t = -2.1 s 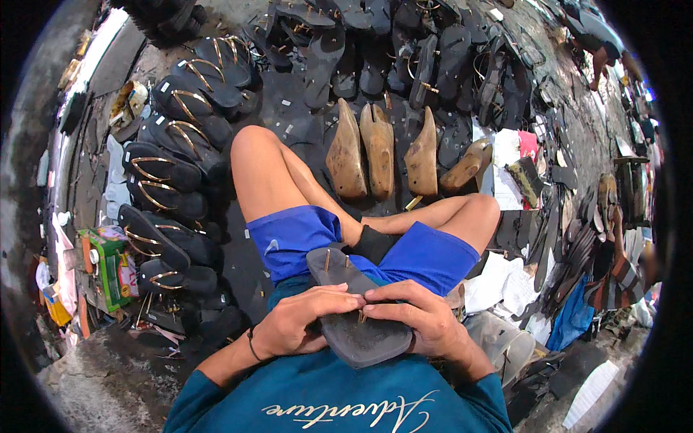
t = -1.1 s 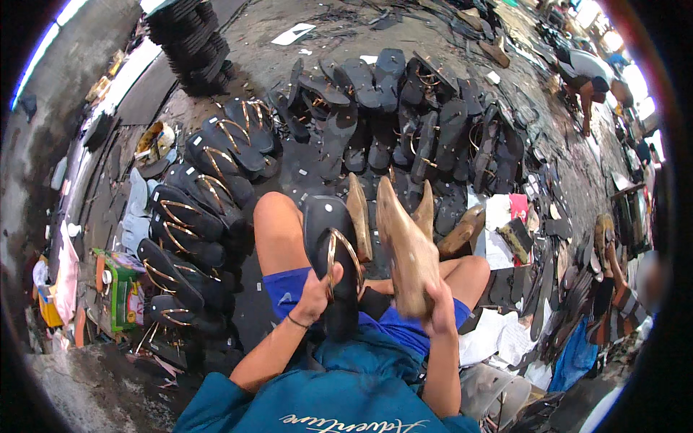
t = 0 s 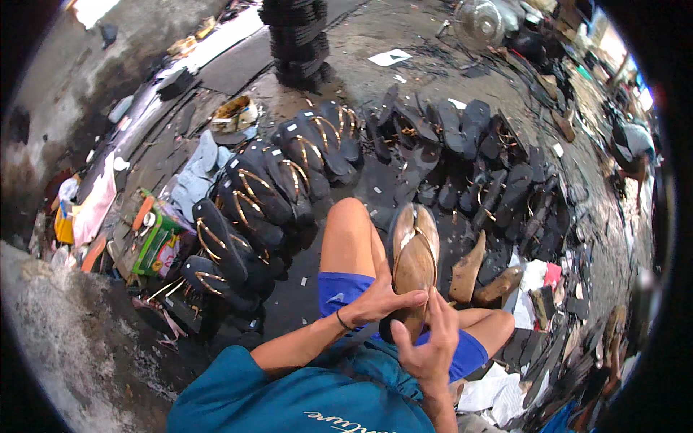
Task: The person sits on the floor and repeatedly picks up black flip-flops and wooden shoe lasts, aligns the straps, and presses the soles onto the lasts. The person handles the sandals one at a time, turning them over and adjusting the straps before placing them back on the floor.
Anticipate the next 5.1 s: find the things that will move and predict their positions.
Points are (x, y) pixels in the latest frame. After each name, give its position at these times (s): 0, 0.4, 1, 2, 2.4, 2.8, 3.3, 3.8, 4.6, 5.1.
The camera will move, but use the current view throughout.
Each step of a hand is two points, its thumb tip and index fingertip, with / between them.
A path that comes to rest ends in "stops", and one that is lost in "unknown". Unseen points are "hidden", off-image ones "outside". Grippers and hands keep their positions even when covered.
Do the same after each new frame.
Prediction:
black flip-flop with gold straps: (409, 271) (393, 263) (425, 303) (442, 286) (446, 346) (448, 338) (416, 304) (413, 260) (394, 240) (224, 220)
wooden shoe last: (415, 265) (401, 263) (392, 323) (458, 310) (455, 373) (454, 370) (427, 319) (437, 279) (453, 259) (453, 259)
left hand: (422, 295)/(407, 257) (405, 281)/(395, 253) (335, 383)/(375, 312) (427, 358)/(422, 278) (415, 368)/(399, 375) (397, 371)/(384, 382) (381, 337)/(388, 300) (404, 235)/(428, 241) (392, 259)/(383, 230) (235, 235)/(212, 223)
right hand: (410, 318)/(437, 287) (388, 341)/(435, 296) (413, 358)/(387, 347) (434, 381)/(431, 311) (475, 404)/(457, 355) (452, 415)/(442, 363) (384, 334)/(424, 301) (420, 313)/(442, 290) (410, 210)/(417, 192) (427, 147)/(427, 138)

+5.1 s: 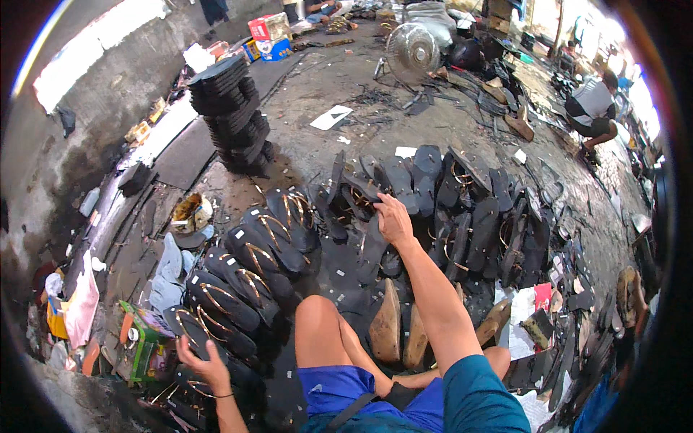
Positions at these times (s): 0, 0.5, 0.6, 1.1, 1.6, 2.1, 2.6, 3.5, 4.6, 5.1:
wooden shoe last: (386, 325) (386, 325) (386, 325) (386, 325) (386, 325) (384, 311) (389, 385) (379, 343) (353, 425) (424, 415)
black flip-flop with gold straps: (364, 189) (357, 192) (368, 189) (353, 336) outside (345, 393) (333, 362) (380, 333) (398, 407) (413, 381)
left hand: (211, 345)/(187, 337) (391, 361)/(391, 347) (388, 368)/(389, 356) (349, 330)/(343, 309) outside (339, 388)/(345, 376) (337, 349)/(350, 344) (366, 369)/(361, 333) outside/(351, 408) (407, 425)/(395, 383)
right hand: (378, 217)/(376, 206) (374, 221)/(369, 214) (388, 204)/(382, 196) (390, 383)/(404, 355) outside (368, 338)/(384, 311) (419, 406)/(411, 383) (374, 403)/(410, 377) outside (420, 420)/(416, 405)

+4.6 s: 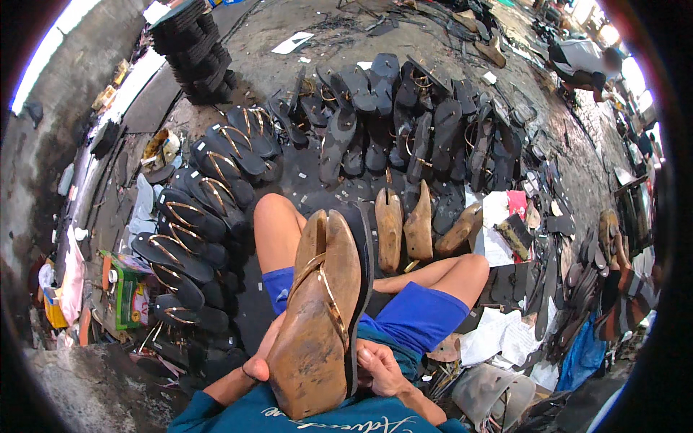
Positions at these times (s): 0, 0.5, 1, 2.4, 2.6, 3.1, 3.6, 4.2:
wooden shoe last: (314, 319) (393, 310) (407, 337) (352, 215) (350, 213) (349, 215) (345, 213) (354, 221)
black flip-flop with gold straps: (360, 292) (380, 255) (403, 309) (199, 326) (194, 323) stops
black flip-flop with gold straps: (287, 122) (287, 122) (287, 122) (287, 122) (287, 122) (281, 120) (275, 83) (380, 98)
left hand: (257, 373)/(313, 302) (370, 312)/(350, 258) (363, 342)/(370, 359) (174, 340)/(179, 342) (197, 258)/(187, 254) (297, 123)/(286, 114) (285, 101)/(276, 108) (368, 133)/(370, 146)
right hand: (361, 348)/(343, 359) (389, 315)/(385, 301) (402, 336)/(403, 301) (360, 237)/(371, 215) (351, 231)/(366, 213) (345, 233)/(358, 217) (343, 231)/(355, 213) (393, 181)/(414, 177)

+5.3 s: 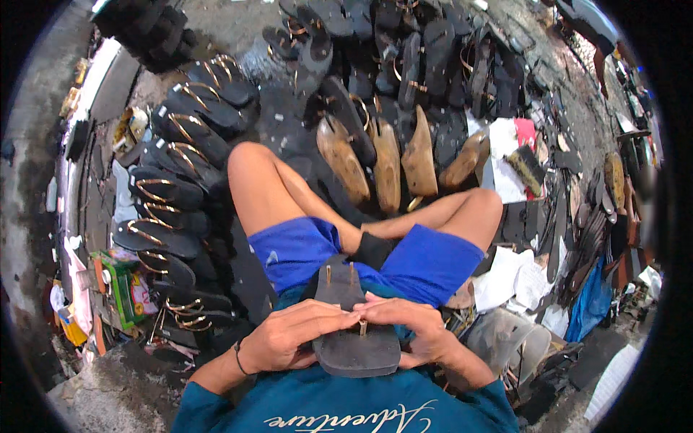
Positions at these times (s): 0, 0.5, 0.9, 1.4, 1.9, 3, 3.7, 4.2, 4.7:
wooden shoe last: (342, 159) (342, 159) (341, 154) (354, 257) (307, 243) (317, 180) (320, 288) (378, 259) (421, 302)
black flip-flop with gold straps: (350, 319) (345, 304) (304, 230) (295, 190) (294, 211) (307, 170) (366, 241) (324, 183) (386, 264)
left hand: (335, 348)/(353, 324) (331, 332)/(345, 313) (297, 226)/(306, 205) (282, 189)/(313, 183) (262, 220)/(309, 203) (328, 195)/(310, 159) (266, 374)/(300, 259) (363, 375)/(314, 221) (349, 311)/(350, 323)
right hand: (372, 347)/(364, 317) (371, 333)/(360, 314) (345, 185)/(363, 160) (375, 294)/(381, 257) (331, 292)/(351, 247) (322, 256)/(356, 193) (368, 306)/(336, 308) (388, 324)/(342, 253) (439, 339)/(405, 285)

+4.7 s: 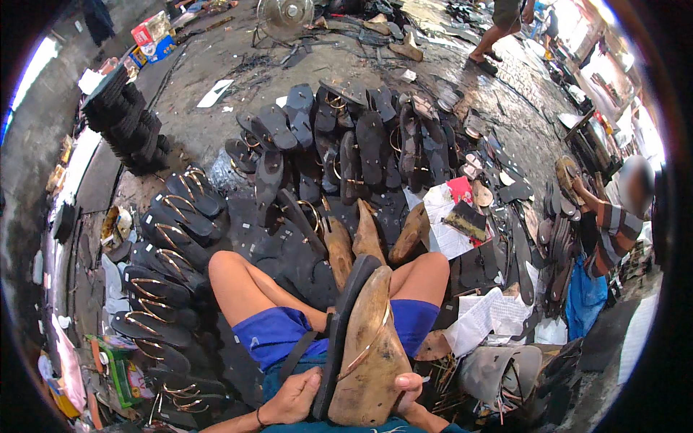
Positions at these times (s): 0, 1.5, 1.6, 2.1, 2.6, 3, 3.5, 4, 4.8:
wooden shoe last: (339, 249) (339, 249) (339, 249) (339, 249) (339, 249) (339, 249) (339, 249) (344, 253) (263, 324)
wooden shoe last: (370, 355) (314, 282) (309, 275) (304, 272) stops
black flip-flop with gold straps: (342, 333) (223, 208) (221, 180) (220, 168) stops
black flip-flop with gold straps: (277, 127) (277, 127) (277, 127) (278, 125) (272, 282) (286, 355) (281, 356) (278, 318) (252, 318)
left hand: (317, 373)/(323, 384) (197, 197)/(226, 196) (186, 175)/(210, 177) (283, 262)/(290, 256) (278, 293)/(266, 268) (302, 386)/(307, 365) (294, 389)/(289, 376) (295, 328)/(299, 306) (242, 320)/(286, 300)
right hand: (396, 381)/(363, 347) (329, 304)/(335, 276) (321, 297)/(328, 270) (295, 155)/(291, 147) (321, 325)/(325, 294) (338, 383)/(308, 360) (318, 392)/(300, 373) (346, 272)/(354, 258) (289, 364)/(299, 326)

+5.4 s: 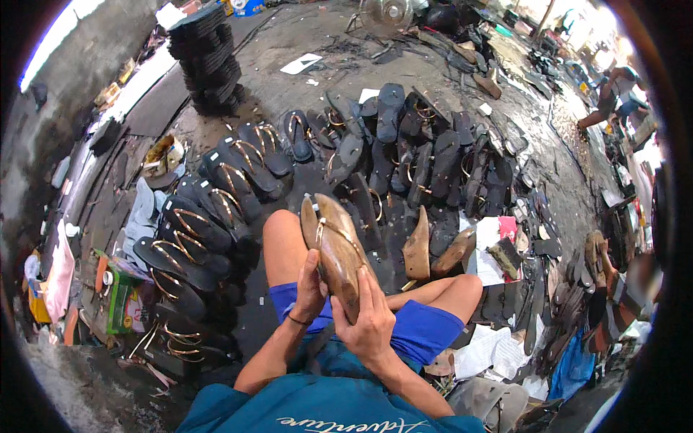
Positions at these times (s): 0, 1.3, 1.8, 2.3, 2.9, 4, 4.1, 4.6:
wooden shoe last: (338, 254) (330, 324) (352, 267) (411, 311) (427, 350) (377, 312) (378, 306) (393, 283)
black flip-flop with gold straps: (325, 249) (374, 299) (364, 253) (421, 284) (420, 316) (377, 292) (377, 281) (340, 220)
left hand: (307, 260)/(336, 252) (273, 357)/(320, 324) (342, 315)/(333, 259) (381, 327)/(377, 289) (378, 356)/(364, 368) (334, 334)/(336, 304) (335, 335)/(334, 297) (323, 202)/(351, 207)
right hand: (335, 302)/(362, 272) (375, 351)/(363, 371) (375, 341)/(383, 288) (429, 337)/(396, 293) (443, 374)/(416, 339) (337, 331)/(369, 299) (347, 329)/(380, 293) (403, 308)/(408, 290)

